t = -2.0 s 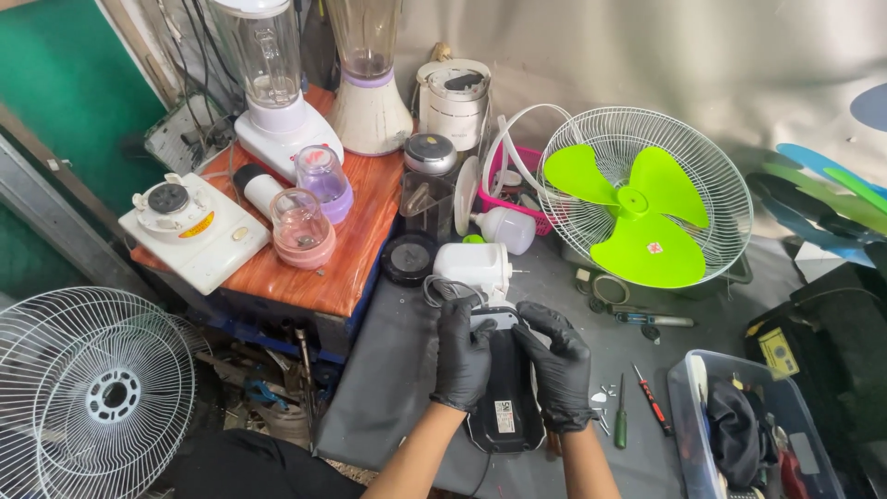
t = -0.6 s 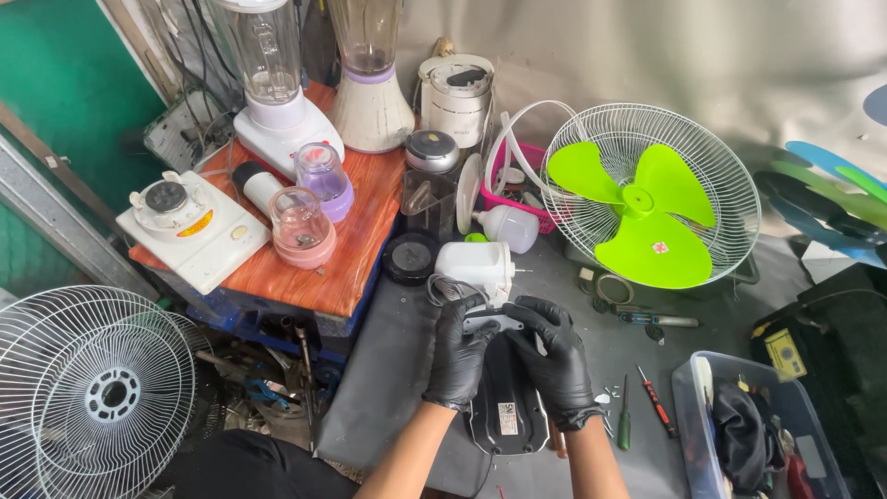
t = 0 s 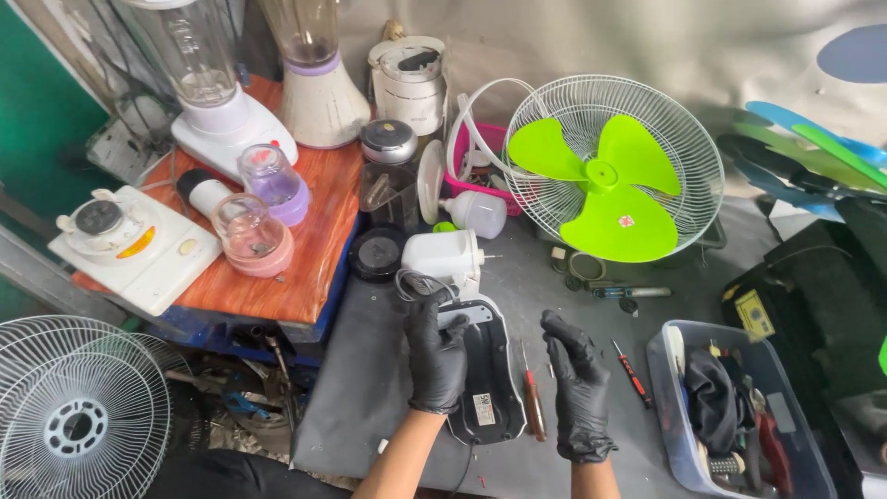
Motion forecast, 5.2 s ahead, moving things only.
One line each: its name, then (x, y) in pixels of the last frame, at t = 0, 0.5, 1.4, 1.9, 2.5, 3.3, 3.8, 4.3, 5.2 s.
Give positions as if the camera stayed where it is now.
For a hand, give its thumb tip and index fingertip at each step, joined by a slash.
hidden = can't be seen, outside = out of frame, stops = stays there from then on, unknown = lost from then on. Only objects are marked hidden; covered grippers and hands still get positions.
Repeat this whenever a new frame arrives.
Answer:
right hand: (553, 342)/(547, 327) (570, 377)/(563, 354) (554, 380)/(548, 373) (548, 380)/(545, 364) (507, 330)/(508, 319) (498, 313)/(494, 307) (498, 317)/(497, 310) (500, 319)/(504, 308) (493, 320)/(496, 306)

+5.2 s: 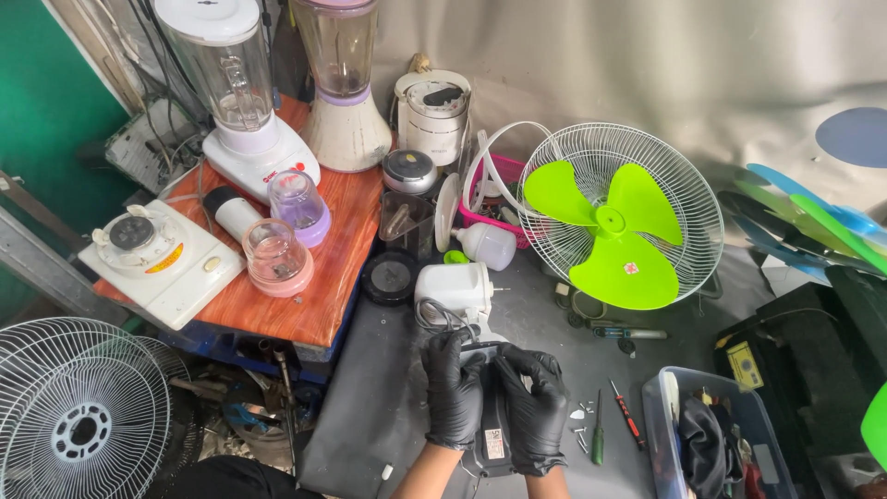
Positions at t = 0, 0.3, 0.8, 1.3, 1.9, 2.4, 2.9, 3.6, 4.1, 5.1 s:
right hand: (503, 362)/(507, 350) (501, 358)/(503, 355) (500, 357)/(502, 349) (499, 361)/(499, 347) (496, 353)/(498, 353) (497, 357)/(499, 352) (500, 356)/(499, 343) (530, 409)/(535, 438) (544, 413)/(539, 420) (545, 428)/(554, 410)

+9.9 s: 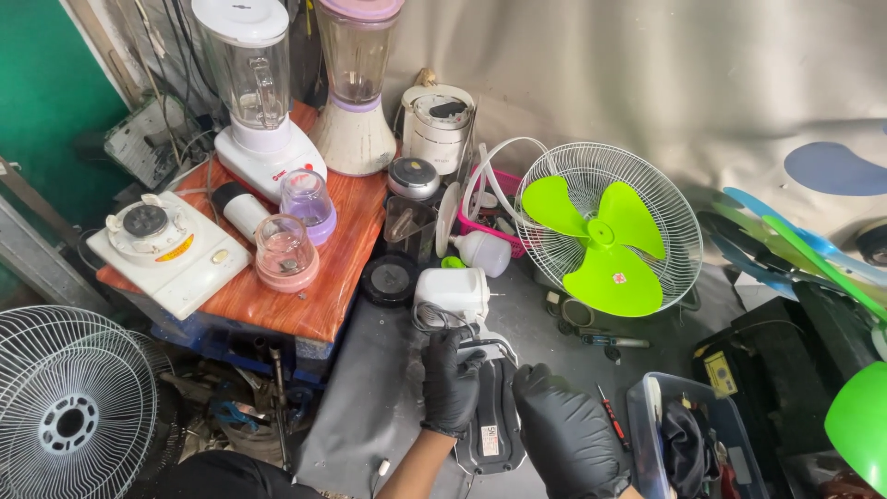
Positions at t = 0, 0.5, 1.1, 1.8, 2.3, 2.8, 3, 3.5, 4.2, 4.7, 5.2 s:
screwdriver with red-brown handle: hidden (515, 365) (548, 389) (532, 406) hidden hidden hidden hidden hidden hidden hidden
left hand: (465, 365)/(478, 334) (463, 366)/(476, 335) (471, 359)/(479, 333) (477, 356)/(484, 332) (481, 354)/(481, 333) (467, 364)/(470, 332) (464, 366)/(470, 334) (464, 366)/(470, 333) (468, 361)/(471, 333) (474, 361)/(478, 335) (466, 368)/(478, 333)

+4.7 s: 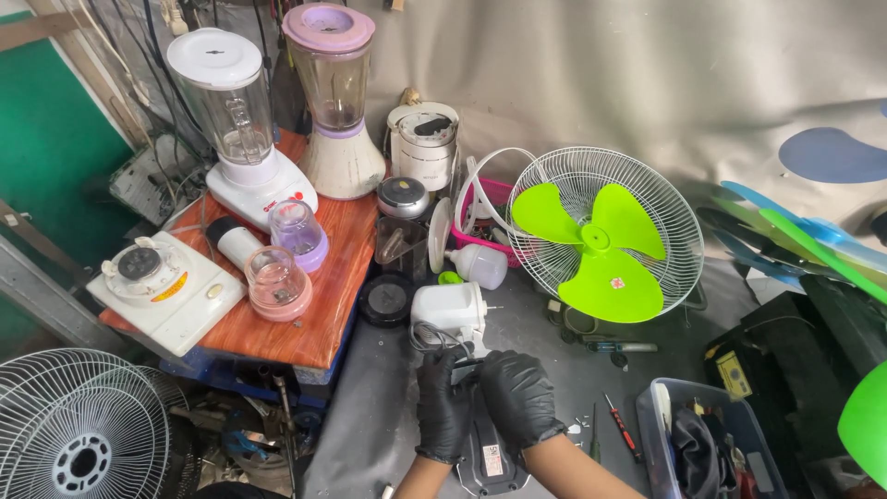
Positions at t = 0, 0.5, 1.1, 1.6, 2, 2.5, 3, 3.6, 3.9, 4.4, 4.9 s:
right hand: (502, 364)/(500, 377) (483, 375)/(490, 381) (492, 370)/(494, 376) (496, 362)/(499, 373) (488, 373)/(494, 381) (510, 362)/(516, 391) (573, 450)/(562, 441) (571, 431)/(562, 420) (546, 408)/(542, 398) (505, 391)/(504, 383) (477, 383)/(473, 372)

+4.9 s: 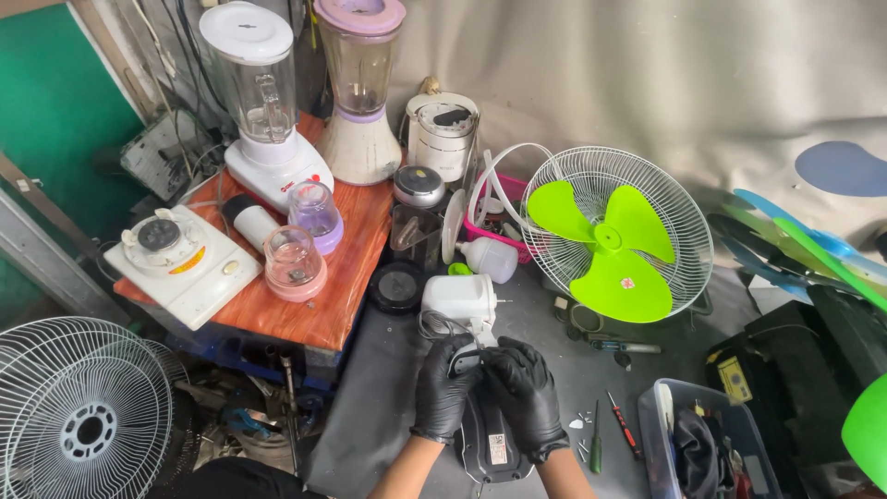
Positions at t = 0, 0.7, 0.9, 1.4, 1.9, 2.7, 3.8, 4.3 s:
black and white fan body with motor: (485, 405) (476, 408) (471, 409) (467, 408) stops
left hand: (484, 366)/(473, 341) (471, 366)/(472, 341) (463, 367)/(471, 340) (462, 367)/(468, 339) (464, 352)/(466, 339) (458, 362)/(465, 340) (456, 352)/(460, 336) (453, 348)/(457, 335)
right hand: (491, 368)/(488, 357) (474, 371)/(474, 359) (465, 371)/(463, 364) (460, 368)/(458, 365) (478, 367)/(475, 372) (470, 372)/(461, 366) (475, 357)/(467, 345) (475, 360)/(469, 357)

